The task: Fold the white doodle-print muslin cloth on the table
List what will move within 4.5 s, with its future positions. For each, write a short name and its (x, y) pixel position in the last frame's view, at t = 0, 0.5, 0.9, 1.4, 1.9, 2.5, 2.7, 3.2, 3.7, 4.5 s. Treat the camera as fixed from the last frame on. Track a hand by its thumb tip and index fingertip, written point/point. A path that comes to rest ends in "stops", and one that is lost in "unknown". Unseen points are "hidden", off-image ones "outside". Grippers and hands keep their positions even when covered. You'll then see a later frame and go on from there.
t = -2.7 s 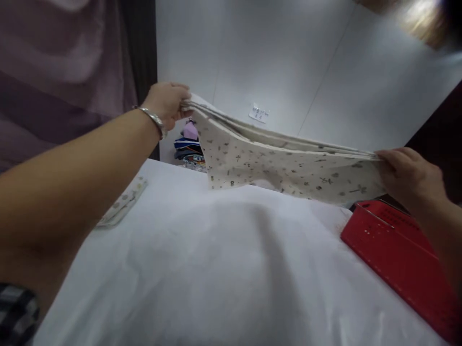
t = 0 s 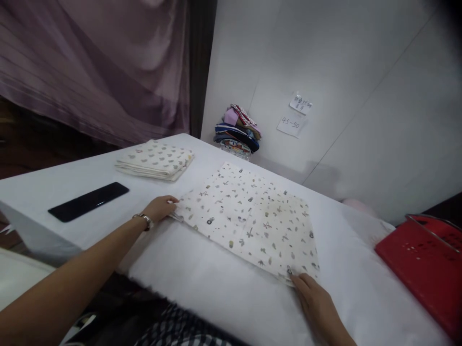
right hand: (299, 291)/(285, 273) (278, 273)/(267, 257) (251, 258)/(245, 246) (263, 226)/(260, 220) (276, 199)/(274, 198) (268, 181)/(266, 180) (267, 182)/(266, 184) (274, 185)/(274, 187) (273, 183)/(274, 185) (306, 203)/(305, 202)

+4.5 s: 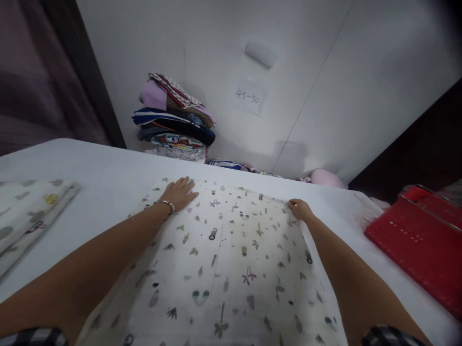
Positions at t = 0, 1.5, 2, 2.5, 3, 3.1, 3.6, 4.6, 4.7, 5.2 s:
white doodle-print muslin cloth: (221, 246) (220, 255) (227, 254) (230, 303) (233, 300) (234, 301) (232, 298) (231, 293) (231, 294) (234, 291)
left hand: (196, 193)/(194, 184) (189, 207)/(185, 192) (145, 255)/(145, 232) outside outside outside outside outside outside outside
right hand: (290, 205)/(288, 203) (266, 233)/(265, 219) (290, 269)/(288, 250) outside outside outside outside outside outside outside

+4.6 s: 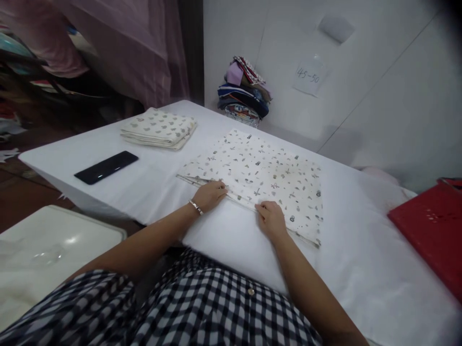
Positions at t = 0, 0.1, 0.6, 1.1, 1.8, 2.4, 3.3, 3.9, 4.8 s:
left hand: (226, 194)/(227, 196) (227, 196)/(229, 195) (229, 195)/(229, 195) (229, 194)/(228, 195) (231, 187)/(229, 189) (231, 191)/(232, 190) (230, 192)/(232, 192) (235, 196)/(235, 198) (237, 201)/(238, 202)

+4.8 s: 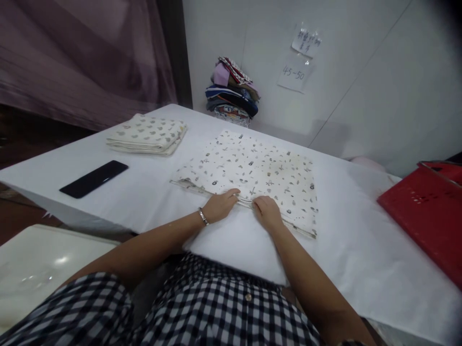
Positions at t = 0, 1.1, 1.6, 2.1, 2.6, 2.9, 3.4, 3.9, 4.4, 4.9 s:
white doodle-print muslin cloth: (256, 173) (255, 173) (252, 169) (250, 168) (249, 168) (249, 167) (250, 168) (247, 167) stops
left hand: (233, 201)/(235, 202) (243, 205)/(246, 197) (246, 202)/(248, 203) stops
right hand: (254, 204)/(252, 203) (252, 205)/(250, 204) (267, 212)/(262, 205) (309, 233)/(305, 228) (299, 223)/(294, 220) (301, 225)/(296, 221) (312, 230)/(309, 221) (320, 237)/(318, 234) (315, 232)/(312, 226) (315, 230)/(311, 225)

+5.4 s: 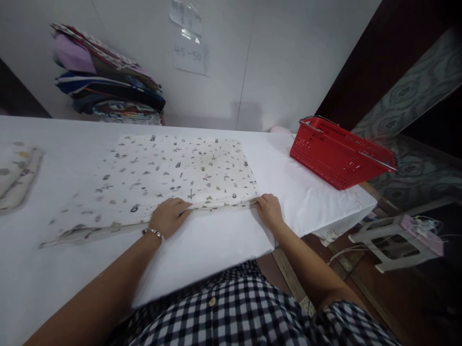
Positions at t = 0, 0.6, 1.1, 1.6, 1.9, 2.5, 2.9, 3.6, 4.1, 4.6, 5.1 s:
white doodle-print muslin cloth: (170, 173) (169, 174) (169, 174) (170, 173) (170, 173) (170, 173) (170, 174) (178, 177) (185, 178) (196, 178) (192, 180)
right hand: (258, 202)/(257, 202) (258, 201)/(257, 204) (260, 203)/(259, 203) (261, 203)/(260, 205) (262, 204)/(262, 206) (261, 204)/(259, 205) (263, 204)/(262, 205) (264, 203)/(263, 202) (268, 202)/(267, 200) (263, 204)/(257, 200) (192, 218)/(190, 215)

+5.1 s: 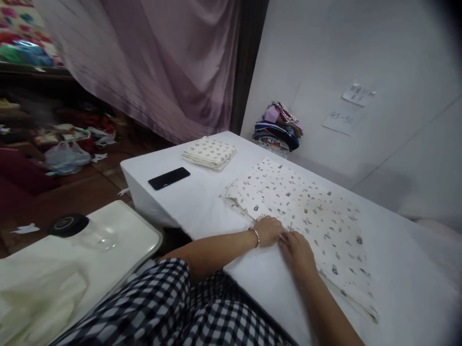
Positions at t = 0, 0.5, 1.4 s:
left hand: (280, 237)/(280, 235) (263, 221)/(265, 222) (226, 195)/(225, 198)

